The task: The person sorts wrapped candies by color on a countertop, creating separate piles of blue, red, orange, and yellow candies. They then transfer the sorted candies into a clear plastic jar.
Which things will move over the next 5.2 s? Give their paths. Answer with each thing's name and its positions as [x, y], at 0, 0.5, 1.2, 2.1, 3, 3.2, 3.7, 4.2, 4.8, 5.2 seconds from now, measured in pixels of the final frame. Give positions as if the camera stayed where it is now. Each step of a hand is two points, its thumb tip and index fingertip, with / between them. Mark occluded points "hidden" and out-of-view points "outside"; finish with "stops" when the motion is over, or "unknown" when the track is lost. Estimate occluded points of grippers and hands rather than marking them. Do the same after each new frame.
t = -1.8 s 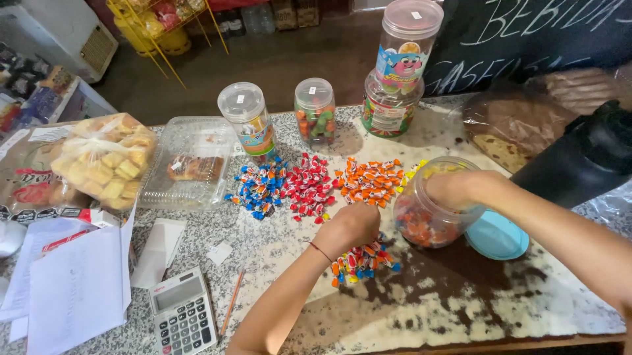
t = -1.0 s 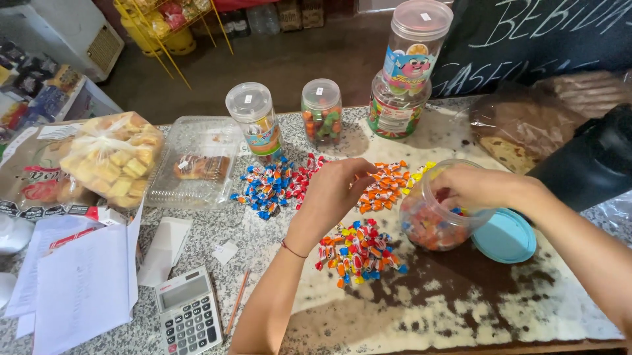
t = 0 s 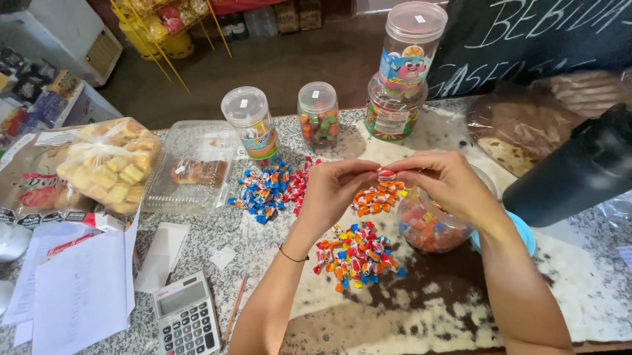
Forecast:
blue wrapped candy: hidden hidden hidden hidden hidden hidden hidden hidden [433, 168] [398, 168]
left hand: [373, 177]/[382, 164] [358, 222]/[371, 224] [359, 240]/[363, 237] [390, 190]/[392, 188] [387, 179]/[391, 163] [381, 194]/[393, 186] [379, 218]/[385, 214] [400, 192]/[408, 187] [399, 179]/[402, 165] [399, 182]/[395, 155]
right hand: [395, 176]/[385, 169] [449, 186]/[433, 179] [442, 212]/[432, 211] [454, 195]/[436, 196] [403, 174]/[399, 165] [439, 167]/[432, 152] [433, 223]/[419, 213] [433, 212]/[425, 204] [424, 178]/[416, 173] [401, 174]/[404, 160]

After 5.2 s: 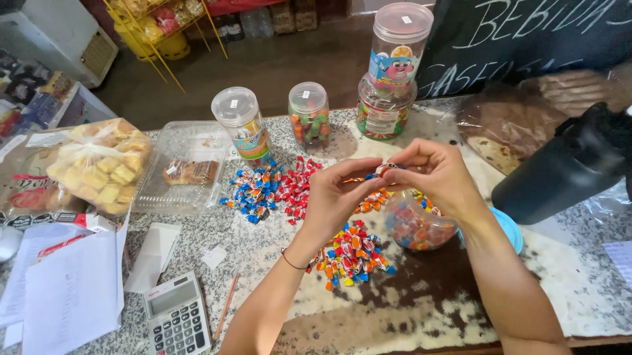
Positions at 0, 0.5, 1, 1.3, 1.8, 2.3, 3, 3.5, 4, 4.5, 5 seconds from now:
blue wrapped candy: [383, 171] [359, 220] hidden hidden hidden hidden hidden hidden hidden hidden hidden
left hand: [384, 184]/[380, 158] [366, 233]/[373, 228] [394, 196]/[402, 188] [434, 214]/[429, 206] [432, 213]/[424, 204] [447, 199]/[438, 200] [379, 169]/[379, 162] [374, 223]/[374, 225] [345, 225]/[345, 216] [350, 213]/[348, 211] [376, 179]/[378, 169]
right hand: [387, 176]/[390, 162] [435, 159]/[438, 155] [479, 147]/[484, 143] [498, 141]/[506, 136] [524, 129]/[528, 125] [492, 139]/[500, 133] [390, 172]/[386, 161] [437, 169]/[432, 164] [426, 214]/[419, 213] [417, 208]/[409, 210] [448, 187]/[433, 198]

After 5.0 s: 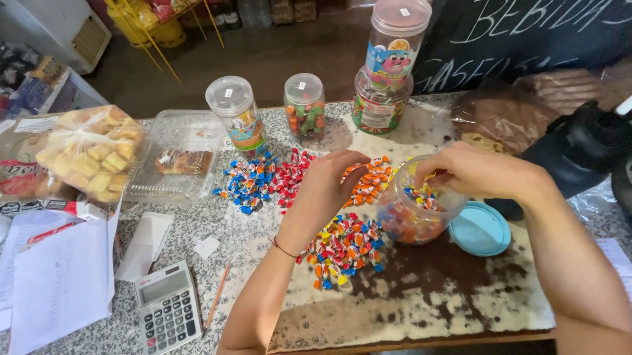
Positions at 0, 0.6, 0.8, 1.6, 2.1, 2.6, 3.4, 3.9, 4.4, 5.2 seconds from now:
left hand: [368, 172]/[371, 162] [380, 168]/[382, 151] [377, 167]/[380, 154] [355, 230]/[356, 224] [365, 222]/[364, 218] [377, 172]/[381, 160] [372, 170]/[382, 158] [378, 175]/[388, 161] [384, 177]/[390, 165] [372, 198]/[378, 191]
right hand: [440, 182]/[425, 193] [392, 171]/[409, 170] [390, 173]/[405, 169] [426, 209]/[417, 203] [421, 208]/[419, 202] [418, 168]/[413, 169] [400, 210]/[393, 206] [419, 215]/[416, 210] [428, 192]/[426, 191] [407, 186]/[404, 181]

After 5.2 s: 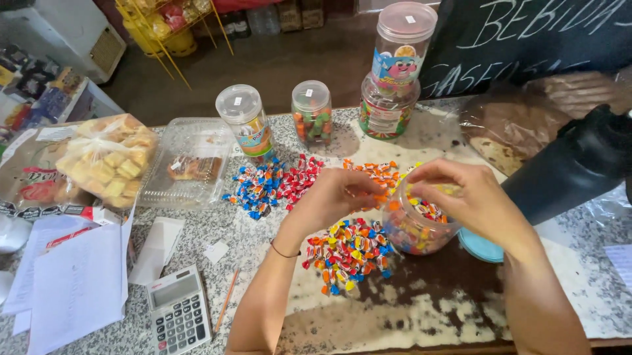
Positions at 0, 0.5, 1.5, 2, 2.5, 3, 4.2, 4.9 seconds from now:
clear open plastic candy jar: [424, 212] [449, 192] [445, 121] stops
left hand: [379, 203]/[384, 196] [369, 253]/[377, 248] [355, 196]/[366, 183] [347, 172]/[355, 165] [354, 219]/[355, 205] [333, 204]/[335, 196] [329, 201]/[334, 196] [358, 217]/[354, 200]
right hand: [414, 191]/[411, 186] [447, 230]/[461, 223] [432, 128]/[439, 101] [389, 233]/[364, 228] [370, 213]/[372, 207] [345, 210]/[342, 201] [342, 253]/[346, 248] [361, 208]/[365, 193]

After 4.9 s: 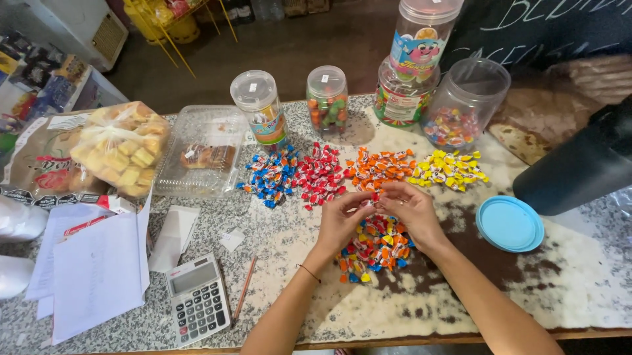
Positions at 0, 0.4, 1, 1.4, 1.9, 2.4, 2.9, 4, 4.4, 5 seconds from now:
blue wrapped candy: hidden hidden hidden [388, 206] [360, 185] hidden hidden hidden hidden hidden
left hand: [375, 209]/[372, 191] [318, 183]/[319, 177] [355, 199]/[359, 195] [387, 220]/[380, 195] [355, 192]/[354, 182] [271, 173]/[270, 169] [349, 193]/[353, 191] [376, 208]/[374, 191] [308, 175]/[311, 169] [317, 174]/[323, 165]
right hand: [379, 200]/[383, 184] [373, 214]/[367, 202] [365, 233]/[363, 233] [389, 193]/[399, 191] [375, 206]/[374, 188] [353, 242]/[348, 219] [348, 257]/[349, 253] [379, 206]/[380, 206] [386, 202]/[385, 196] [352, 228]/[333, 212]

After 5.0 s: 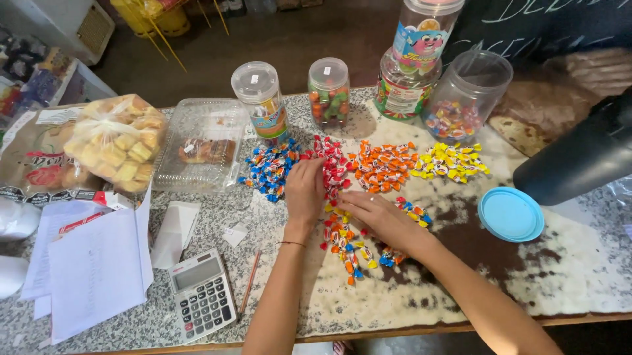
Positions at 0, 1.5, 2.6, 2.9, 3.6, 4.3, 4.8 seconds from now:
left hand: [321, 167]/[327, 158] [342, 217]/[350, 211] [346, 232]/[352, 221] [351, 247]/[358, 236] [360, 245]/[366, 239] [382, 211]/[373, 186] [377, 246]/[381, 231]
right hand: [357, 221]/[338, 206] [414, 177]/[407, 172] [464, 158]/[461, 150] [428, 168]/[423, 162] [392, 196]/[385, 190] [382, 208]/[375, 194] [397, 161]/[390, 158]

